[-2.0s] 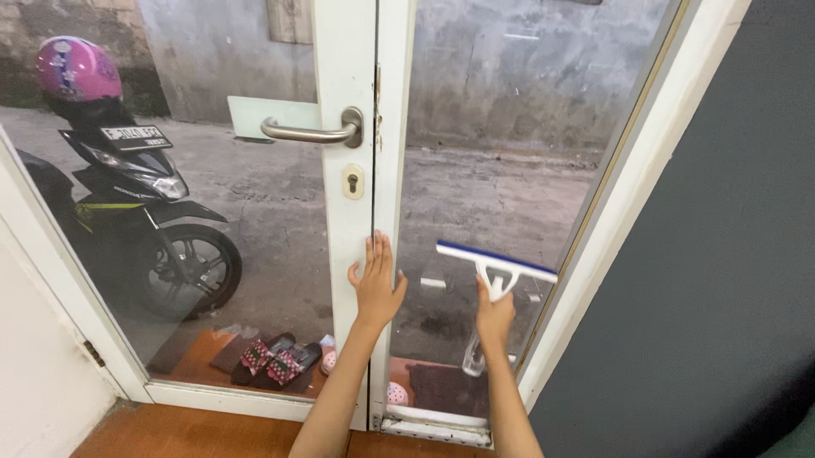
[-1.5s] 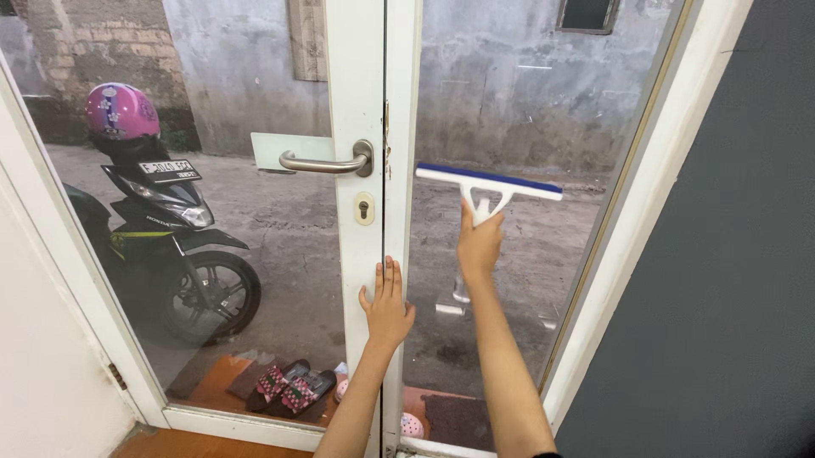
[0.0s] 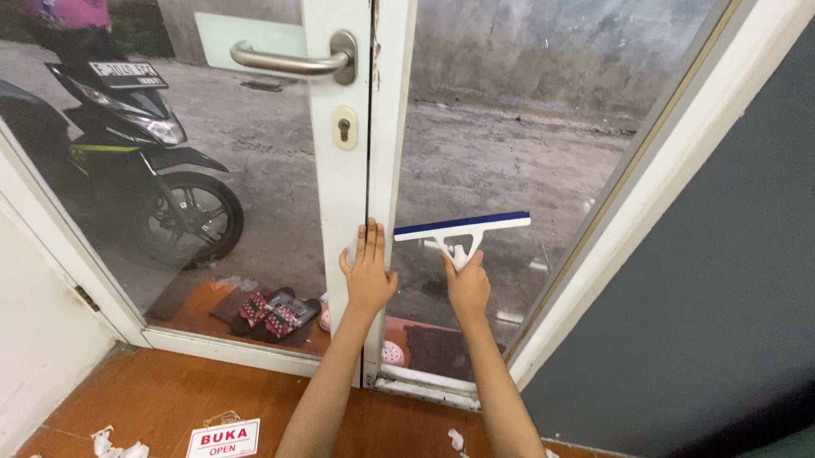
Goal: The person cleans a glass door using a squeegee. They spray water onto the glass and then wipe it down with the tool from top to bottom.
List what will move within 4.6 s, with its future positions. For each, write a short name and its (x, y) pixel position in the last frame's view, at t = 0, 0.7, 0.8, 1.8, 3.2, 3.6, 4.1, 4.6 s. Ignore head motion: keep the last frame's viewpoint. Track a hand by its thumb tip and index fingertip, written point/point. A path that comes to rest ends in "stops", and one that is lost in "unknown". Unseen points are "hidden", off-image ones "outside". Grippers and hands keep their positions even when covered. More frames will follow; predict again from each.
white spray squeegee with blue blade: (460, 251) (507, 354) (511, 363) (527, 427) (418, 257) (494, 266) (535, 228) (524, 263)
left hand: (388, 273)/(377, 224) (400, 288)/(385, 239) (406, 295)/(389, 246) (384, 376)/(392, 367) (410, 280)/(386, 250) (413, 278)/(387, 248) stops
right hand: (443, 254)/(470, 258) (508, 355)/(490, 372) (515, 363)/(495, 375) (531, 423)/(514, 442) (433, 265)/(435, 263) (505, 276)/(511, 275) (518, 239)/(533, 243) (515, 267)/(523, 271)

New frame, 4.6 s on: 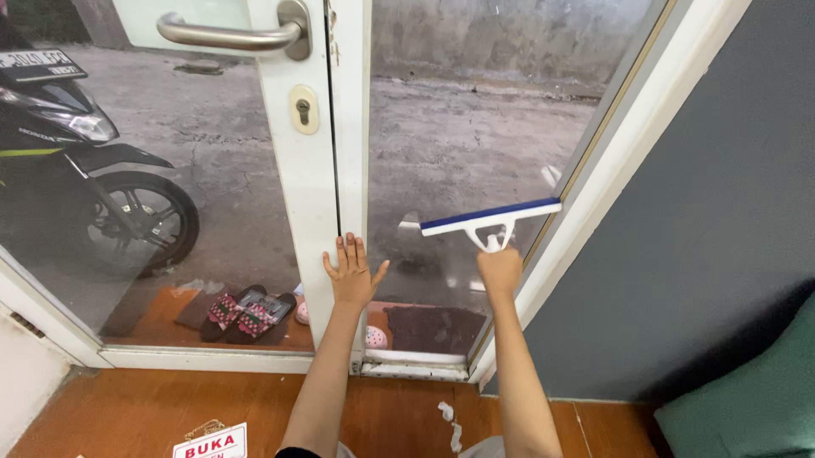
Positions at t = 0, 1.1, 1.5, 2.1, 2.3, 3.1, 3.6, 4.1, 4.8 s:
white spray squeegee with blue blade: (492, 239) (399, 285) (389, 286) (466, 287) (480, 261) (469, 280) (459, 322) (469, 283) (414, 351)
left hand: (386, 265)/(357, 236) (362, 280)/(362, 236) (366, 288)/(361, 241) (356, 283)/(358, 247) (363, 298)/(355, 262) (364, 317)/(350, 277) (361, 318)/(351, 277) (361, 321)/(354, 281) (362, 328)/(355, 284)
right hand: (483, 244)/(491, 247) (410, 290)/(413, 290) (398, 300)/(405, 292) (466, 300)/(475, 298) (468, 272)/(486, 263) (456, 283)/(470, 280) (447, 327)/(460, 334) (456, 286)/(461, 287) (412, 366)/(421, 355)

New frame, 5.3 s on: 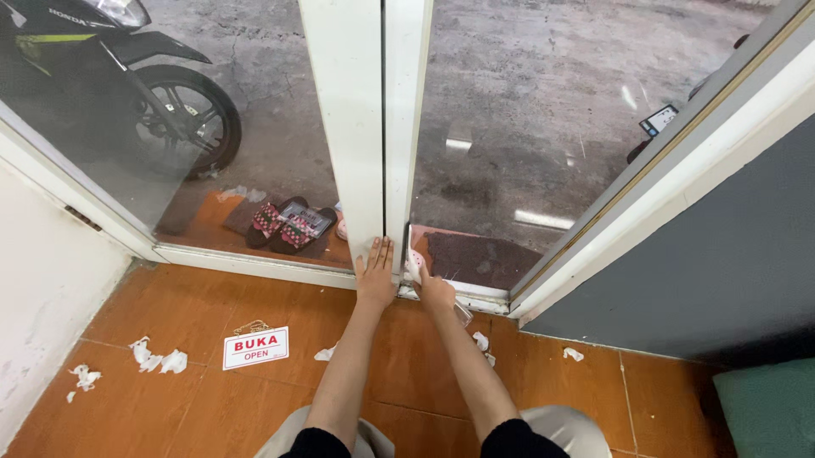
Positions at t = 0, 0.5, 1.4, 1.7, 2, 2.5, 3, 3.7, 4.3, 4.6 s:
white spray squeegee with blue blade: (415, 265) (475, 276) (504, 267) (485, 295) (480, 302) (412, 290) (489, 302) (513, 324) (416, 308) (354, 288)
left hand: (394, 286)/(390, 242) (399, 290)/(385, 242) (397, 303)/(391, 267) (393, 319)/(389, 284) (390, 325)/(385, 289) (391, 326)/(386, 289) (398, 327)/(400, 294) (443, 335)/(439, 306) (337, 312)/(335, 300) (268, 298)/(268, 284)
right hand: (413, 282)/(424, 269) (474, 292)/(495, 294) (497, 280)/(507, 280) (478, 306)/(488, 309) (473, 315)/(484, 319) (418, 307)/(424, 291) (484, 314)/(505, 312) (511, 345)/(527, 353) (413, 332)/(415, 334) (352, 316)/(356, 318)

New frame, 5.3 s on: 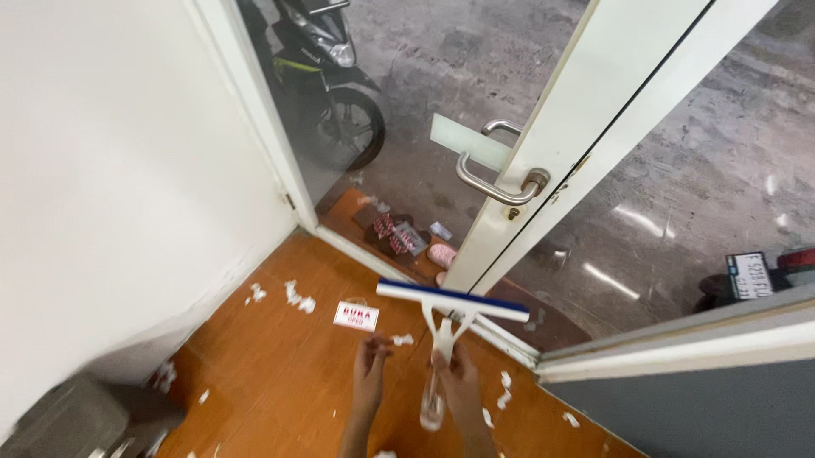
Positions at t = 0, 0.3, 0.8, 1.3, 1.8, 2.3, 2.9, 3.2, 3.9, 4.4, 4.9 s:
white spray squeegee with blue blade: (446, 327) (430, 312) (287, 326) (253, 229) (336, 135) (374, 123) outside (269, 43) (403, 181) (366, 124) (384, 129)
left hand: (379, 349)/(379, 337) (339, 362)/(344, 349) (252, 359)/(270, 317) (225, 246)/(235, 238) (236, 117)/(263, 110) (276, 66)/(294, 72) outside outside (213, 60)/(235, 65) (207, 100)/(234, 103) (189, 90)/(215, 89)
right hand: (437, 352)/(436, 345) (423, 349)/(426, 329) (270, 368)/(271, 319) (258, 251)/(242, 239) (331, 132)/(321, 150) (372, 116)/(352, 142) outside (262, 29)/(262, 45) (406, 170)/(395, 175) (361, 101)/(364, 128) (394, 124)/(386, 140)

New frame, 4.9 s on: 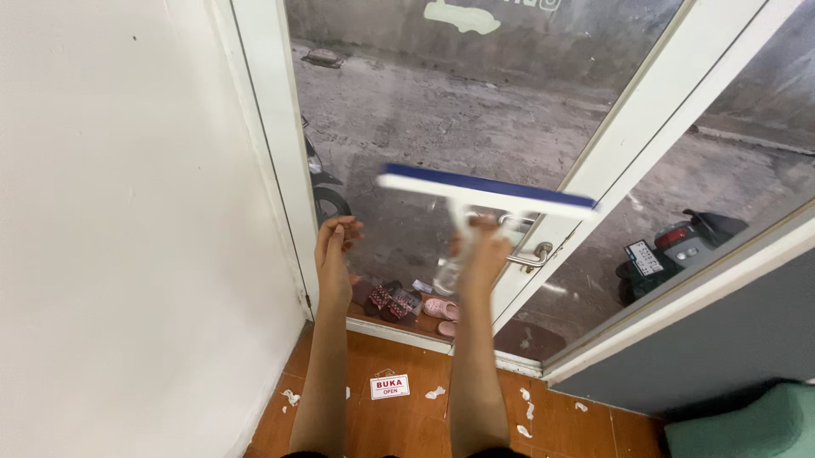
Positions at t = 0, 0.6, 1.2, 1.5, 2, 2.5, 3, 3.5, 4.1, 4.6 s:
white spray squeegee with blue blade: (479, 221) (494, 255) (525, 266) (560, 281) (423, 208) (364, 127) (317, 73) (311, 64) (323, 79) (362, 90)
left hand: (339, 228)/(353, 222) (351, 229)/(366, 224) (328, 239)/(343, 232) (366, 233)/(379, 230) (414, 275)/(419, 253) (296, 154)/(285, 138) (287, 77)/(284, 32) (296, 99)/(286, 52) (290, 93)/(277, 56) (292, 91)/(276, 55)
right hand: (488, 218)/(480, 227) (500, 244)/(493, 259) (526, 253)/(507, 268) (565, 275)/(541, 286) (404, 224)/(422, 213) (354, 138)/(366, 129) (333, 86)/(336, 82) (332, 84)/(333, 77) (341, 91)/(349, 93) (381, 103)/(386, 104)

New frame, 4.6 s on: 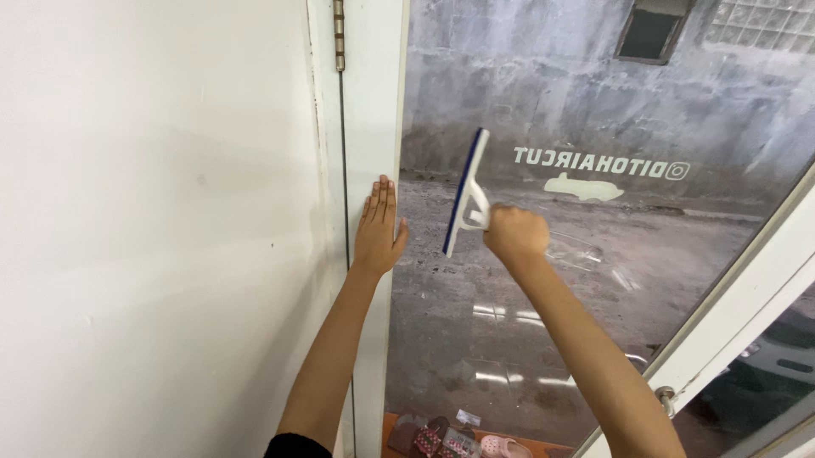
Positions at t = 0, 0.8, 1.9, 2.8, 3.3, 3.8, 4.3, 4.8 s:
white spray squeegee with blue blade: (476, 212) (433, 203) (590, 182) (655, 236) (683, 189) (632, 244) (600, 282) (615, 249)
left hand: (401, 219)/(389, 183) (393, 224)/(381, 187) (494, 231)/(488, 195) (562, 235)/(581, 201) (567, 233)/(579, 197) (574, 232)/(582, 200) (567, 233)/(580, 196) (575, 228)/(580, 194)
right hand: (501, 226)/(505, 226) (453, 215)/(455, 209) (604, 201)/(615, 199) (656, 251)/(665, 254) (680, 203)/(688, 207) (625, 250)/(629, 251) (593, 288)/(598, 293) (605, 259)/(608, 261)

